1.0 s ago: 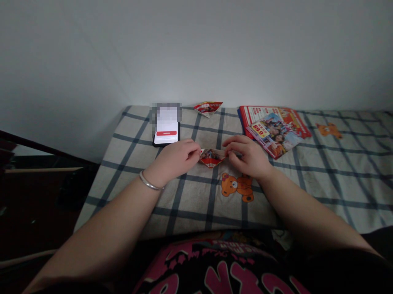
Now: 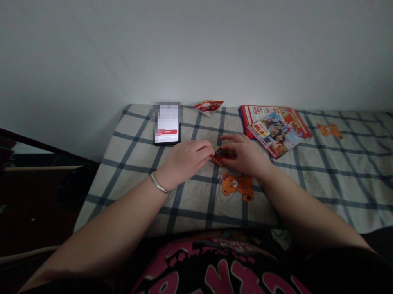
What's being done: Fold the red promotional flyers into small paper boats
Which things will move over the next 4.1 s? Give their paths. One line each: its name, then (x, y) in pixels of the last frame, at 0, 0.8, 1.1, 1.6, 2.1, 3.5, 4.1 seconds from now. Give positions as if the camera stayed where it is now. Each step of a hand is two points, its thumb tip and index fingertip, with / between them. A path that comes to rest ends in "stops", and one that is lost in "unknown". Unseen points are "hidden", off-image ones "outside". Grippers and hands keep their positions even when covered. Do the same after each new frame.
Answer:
red paper boat: (221, 156) (218, 159) (216, 158) (215, 158) (218, 155) (213, 154) (215, 155)
left hand: (210, 157)/(211, 155) (211, 156)/(212, 156) (209, 156)/(211, 156) (208, 156)/(209, 158) (209, 158)/(207, 158) (208, 157)/(201, 156) (213, 161)/(211, 153)
right hand: (220, 159)/(219, 153) (222, 156)/(219, 157) (221, 156)/(218, 158) (215, 158)/(211, 158) (226, 156)/(224, 156) (223, 154)/(228, 156) (221, 158)/(220, 153)

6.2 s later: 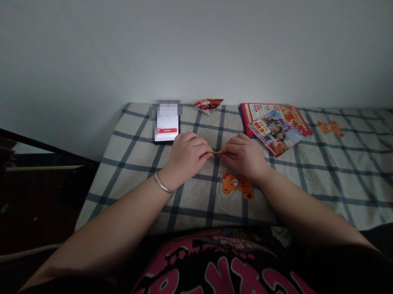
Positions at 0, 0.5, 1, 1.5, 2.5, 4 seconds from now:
red paper boat: (216, 153) (214, 149) (215, 146) (215, 141) (213, 146) (225, 109)
left hand: (212, 154)/(209, 155) (206, 149)/(205, 151) (200, 148)/(196, 150) (186, 140)/(193, 141) (199, 142)/(203, 130) (206, 158)/(211, 153)
right hand: (219, 155)/(220, 157) (225, 148)/(223, 151) (230, 142)/(231, 146) (234, 140)/(233, 142) (230, 146)/(225, 145) (237, 119)/(239, 109)

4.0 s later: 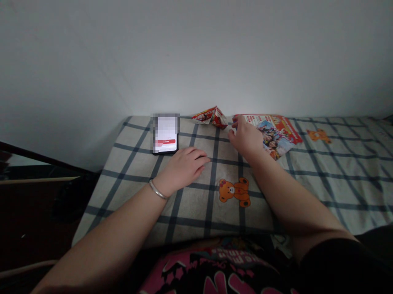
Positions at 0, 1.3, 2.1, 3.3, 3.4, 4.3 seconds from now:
red promotional flyer: (270, 120) (270, 120) (270, 120) (264, 125) (264, 126) (226, 149)
flyer with family photo: (272, 140) (270, 131) (275, 130) (275, 129) (275, 129) (249, 142)
right hand: (232, 130)/(233, 120) (261, 140)/(259, 139) (250, 141)/(247, 137) (251, 137)/(253, 138) (255, 134)/(256, 135) (221, 164)/(223, 163)

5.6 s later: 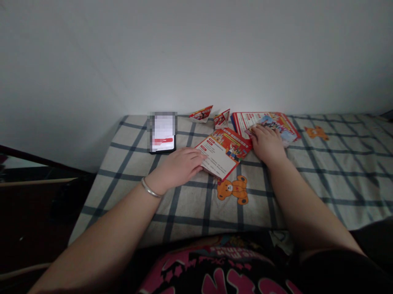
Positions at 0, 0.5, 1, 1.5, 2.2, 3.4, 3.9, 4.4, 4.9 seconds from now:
red promotional flyer: (223, 152) (217, 150) (217, 149) (216, 150) (216, 150) (215, 153) (215, 153) (215, 153) (214, 156)
left hand: (201, 168)/(204, 163) (206, 172)/(200, 171) (206, 165)/(199, 165) (196, 154)/(192, 152) (199, 155)/(199, 146) (206, 161)/(207, 150) (205, 159)/(203, 144) (200, 161)/(201, 142) (194, 163)/(196, 150)
right hand: (252, 135)/(251, 129) (228, 149)/(224, 145) (217, 168)/(218, 169) (225, 158)/(223, 160) (229, 150)/(231, 152) (228, 146)/(228, 143) (227, 146)/(226, 145) (231, 143)/(234, 142) (228, 149)/(231, 149)

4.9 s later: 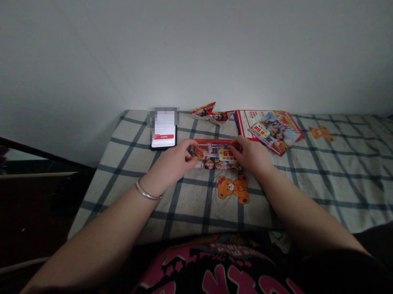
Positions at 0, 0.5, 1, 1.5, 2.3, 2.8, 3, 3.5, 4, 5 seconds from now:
left hand: (195, 160)/(197, 147) (193, 156)/(192, 143) (195, 147)/(191, 145) (197, 150)/(190, 146) (198, 150)/(198, 144) (196, 146)/(197, 139) (196, 147)/(199, 140) (195, 145)/(198, 140) (195, 144)/(197, 140) (195, 146)/(196, 144)
right hand: (230, 147)/(233, 147) (226, 150)/(228, 149) (223, 146)/(227, 147) (224, 147)/(226, 146) (227, 147)/(230, 149) (227, 146)/(232, 138) (227, 144)/(232, 138) (228, 143)/(231, 140) stops

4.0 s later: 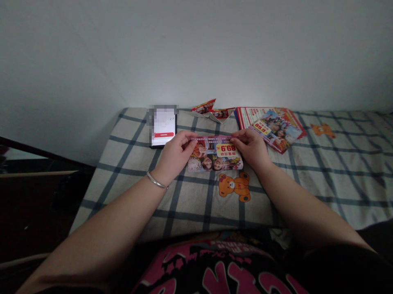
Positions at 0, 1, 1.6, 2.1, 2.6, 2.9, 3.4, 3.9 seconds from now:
left hand: (195, 142)/(197, 138) (195, 144)/(197, 141) (196, 144)/(195, 147) (194, 144)/(195, 145) (199, 149)/(200, 149) (203, 154)/(203, 147) (206, 163)/(205, 151) (207, 165)/(204, 157)
right hand: (228, 140)/(233, 138) (228, 139)/(231, 139) (227, 143)/(228, 144) (226, 143)/(228, 142) (226, 144)/(223, 144) (222, 151)/(222, 144) (217, 158)/(221, 147) (214, 165)/(222, 147)

